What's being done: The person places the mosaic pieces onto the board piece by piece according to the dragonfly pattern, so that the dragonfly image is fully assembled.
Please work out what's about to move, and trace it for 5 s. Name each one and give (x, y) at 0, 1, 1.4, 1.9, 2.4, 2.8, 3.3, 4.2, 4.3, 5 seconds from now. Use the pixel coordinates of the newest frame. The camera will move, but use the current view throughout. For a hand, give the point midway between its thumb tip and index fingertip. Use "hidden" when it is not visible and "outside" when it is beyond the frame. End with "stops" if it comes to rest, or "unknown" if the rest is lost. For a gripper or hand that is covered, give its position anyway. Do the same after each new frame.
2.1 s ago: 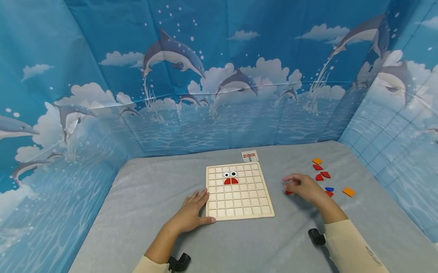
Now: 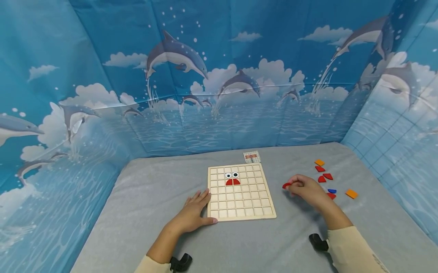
red quarter-circle mosaic piece: (287, 185) (252, 184) (240, 186) (232, 187) stops
right hand: (293, 186) (258, 184) (247, 185) (239, 186) (238, 187) (238, 188) (239, 187) (270, 167) (275, 166) (305, 170)

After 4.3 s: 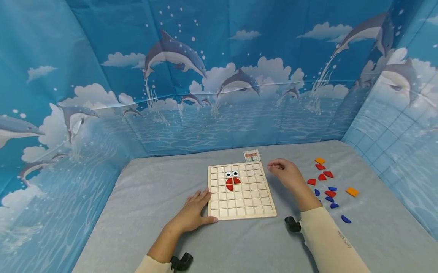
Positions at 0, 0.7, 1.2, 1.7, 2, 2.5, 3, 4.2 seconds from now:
red quarter-circle mosaic piece: (311, 181) (311, 181) (311, 181) (311, 181) (312, 182) (311, 179) (298, 178) (249, 183)
right hand: (275, 165) (304, 168) (315, 175) (318, 180) (319, 182) (320, 181) (306, 177) (257, 181)

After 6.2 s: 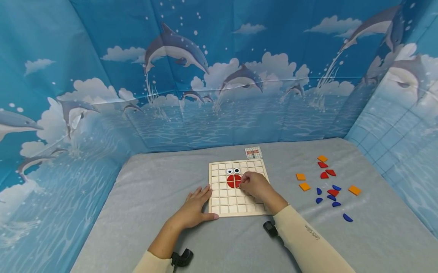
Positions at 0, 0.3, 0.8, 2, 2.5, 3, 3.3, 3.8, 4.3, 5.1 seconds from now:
orange square mosaic piece: (300, 177) (300, 177) (300, 177) (300, 177) (301, 176) (300, 176) (299, 176) (290, 172) (274, 173) (255, 175)
right hand: (248, 185) (254, 177) (275, 164) (304, 171) (306, 176) (307, 178) (306, 178) (297, 174) (280, 174) (262, 175)

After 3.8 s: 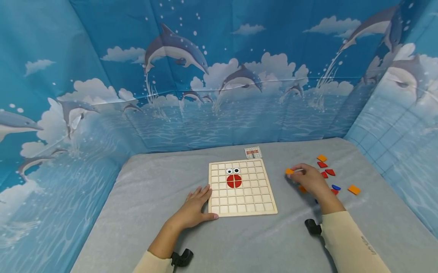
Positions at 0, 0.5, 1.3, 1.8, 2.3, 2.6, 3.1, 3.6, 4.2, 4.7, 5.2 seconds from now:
orange square mosaic piece: (289, 172) (273, 173) (254, 175) (248, 176) stops
right hand: (297, 174) (280, 173) (262, 175) (256, 177) (253, 177) (253, 177) (260, 171) (279, 165) (297, 175) (307, 184) (311, 188)

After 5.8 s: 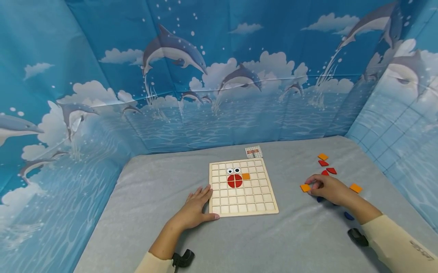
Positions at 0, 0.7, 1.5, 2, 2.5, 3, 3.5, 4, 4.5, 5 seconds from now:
orange square mosaic piece: (305, 187) (295, 184) (270, 181) (257, 182) (250, 183) stops
right hand: (313, 189) (303, 185) (278, 181) (267, 183) (259, 184) (256, 184) (256, 183) (264, 174) (285, 164) (308, 163)

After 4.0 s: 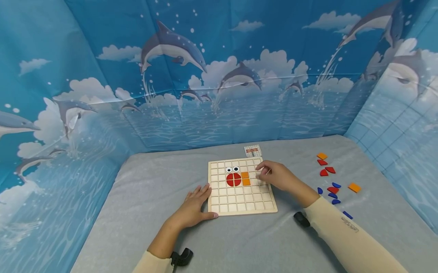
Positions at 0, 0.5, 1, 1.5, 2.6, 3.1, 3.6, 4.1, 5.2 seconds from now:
red quarter-circle mosaic piece: (333, 190) (333, 190) (333, 190) (333, 190) (335, 189) (333, 184) (309, 172) (289, 165) (260, 171)
right hand: (264, 173) (284, 164) (308, 163) (330, 172) (339, 191) (337, 187) (313, 174) (294, 164) (266, 168)

